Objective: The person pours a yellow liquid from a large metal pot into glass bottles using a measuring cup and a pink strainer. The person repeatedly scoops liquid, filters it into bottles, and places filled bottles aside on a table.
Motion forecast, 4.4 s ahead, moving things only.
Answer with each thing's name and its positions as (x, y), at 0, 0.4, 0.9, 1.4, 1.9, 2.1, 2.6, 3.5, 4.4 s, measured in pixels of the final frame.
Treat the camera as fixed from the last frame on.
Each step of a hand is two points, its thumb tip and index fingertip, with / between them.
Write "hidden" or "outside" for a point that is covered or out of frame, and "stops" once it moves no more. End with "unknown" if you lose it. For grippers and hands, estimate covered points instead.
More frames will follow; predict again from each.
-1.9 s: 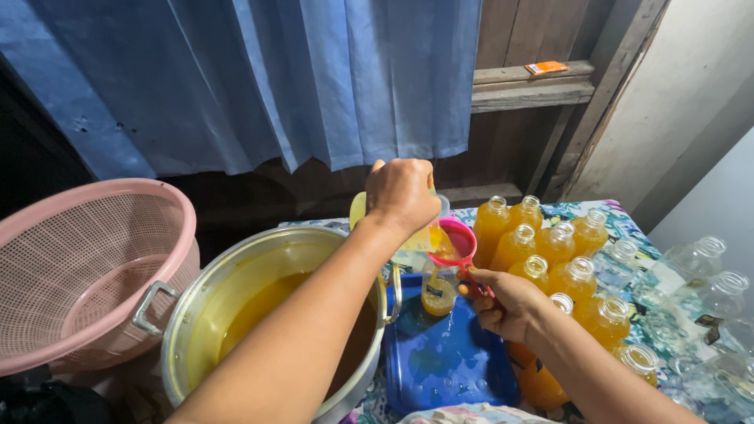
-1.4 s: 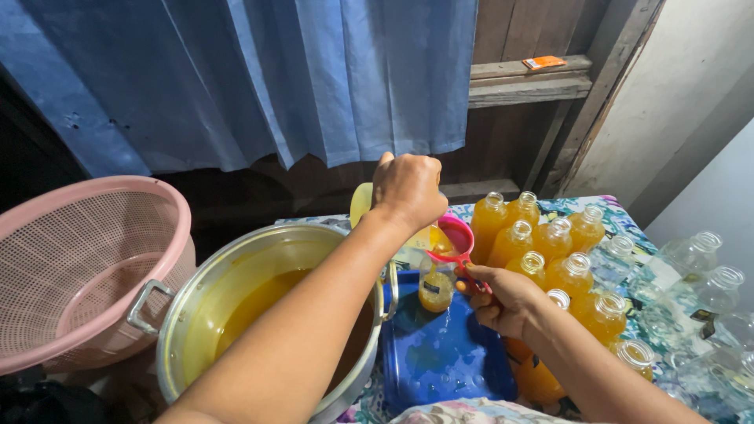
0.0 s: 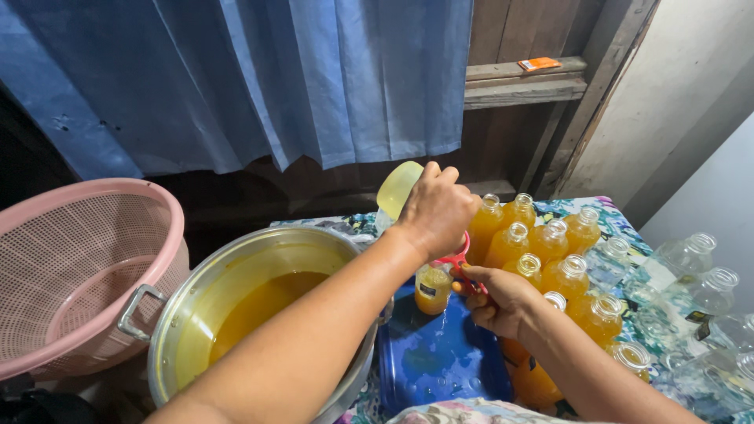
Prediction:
translucent yellow measuring cup: (410, 200) (427, 201) (296, 245) (275, 307) (262, 321) (262, 322) (264, 322) (297, 324) (361, 236)
left hand: (455, 217)/(461, 217) (420, 181)/(423, 182) (269, 229)/(268, 228) (266, 311)/(267, 299) (277, 331)/(281, 321) (281, 335)/(284, 323) (283, 335)/(287, 325) (280, 316)/(283, 313) (341, 197)/(351, 190)

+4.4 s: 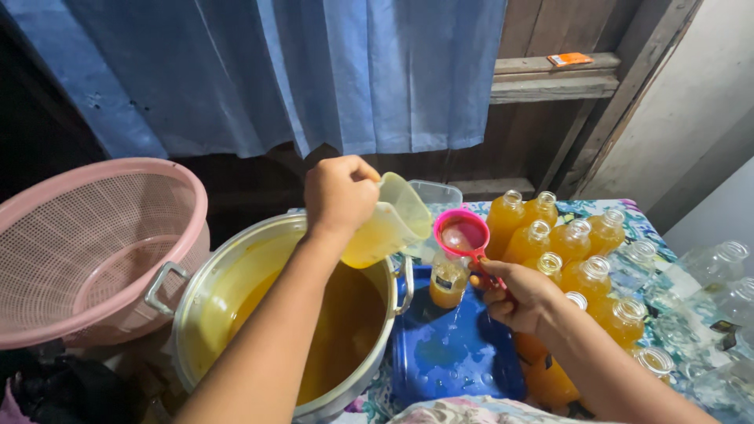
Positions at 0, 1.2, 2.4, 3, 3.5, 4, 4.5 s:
translucent yellow measuring cup: (384, 221) (417, 217) (417, 194) (441, 197) (339, 209) (296, 284) (286, 305)
left hand: (366, 182)/(376, 176) (442, 182)/(446, 179) (471, 195)/(476, 192) (437, 180)/(446, 177) (310, 191)/(309, 181) (284, 286)/(291, 274) (287, 313)/(297, 308)

